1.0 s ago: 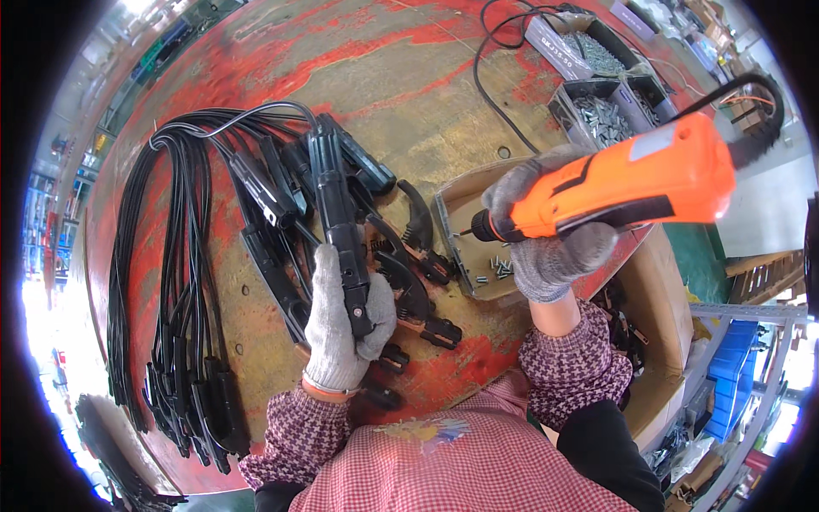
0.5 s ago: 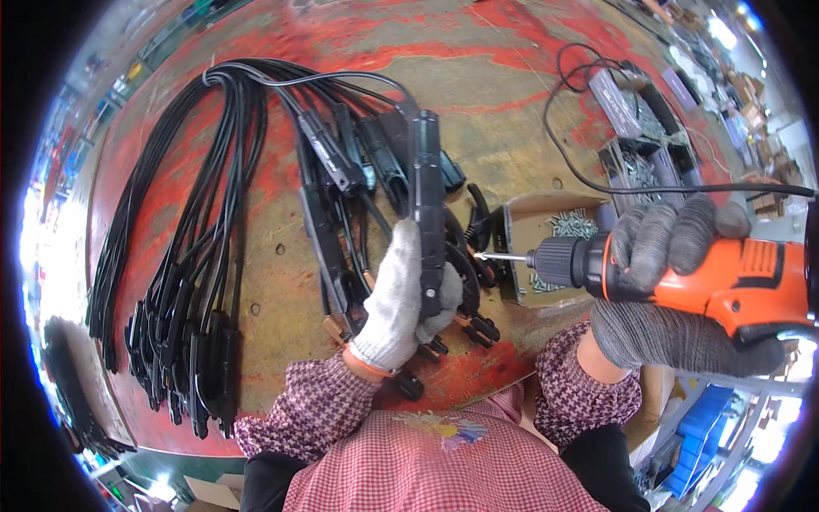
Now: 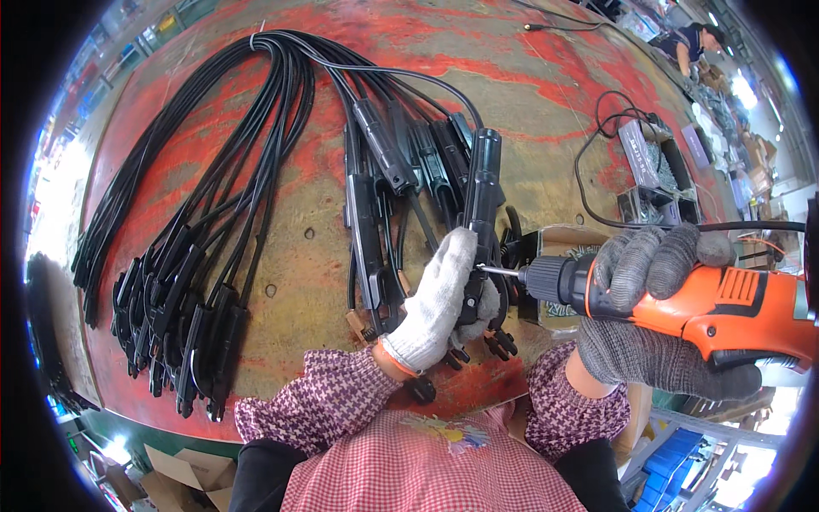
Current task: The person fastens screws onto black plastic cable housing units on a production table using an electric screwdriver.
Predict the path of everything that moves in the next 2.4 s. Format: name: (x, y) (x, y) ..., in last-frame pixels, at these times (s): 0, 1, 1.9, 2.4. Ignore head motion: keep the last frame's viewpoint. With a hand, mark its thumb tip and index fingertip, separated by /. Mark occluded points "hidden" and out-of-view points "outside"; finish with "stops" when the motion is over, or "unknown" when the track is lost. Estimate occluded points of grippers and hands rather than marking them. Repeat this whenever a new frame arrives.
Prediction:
orange electric screwdriver: (685, 302) (652, 174) (653, 324) (637, 320)
black plastic clamp housing with cable: (480, 218) (479, 219) (452, 229) (212, 311)
left hand: (457, 231)/(488, 287) (464, 232)/(482, 256) (458, 271)/(474, 272) (210, 335)/(189, 312)
right hand: (742, 405)/(717, 221) (752, 333)/(620, 118) (688, 350)/(645, 283) (631, 354)/(613, 280)

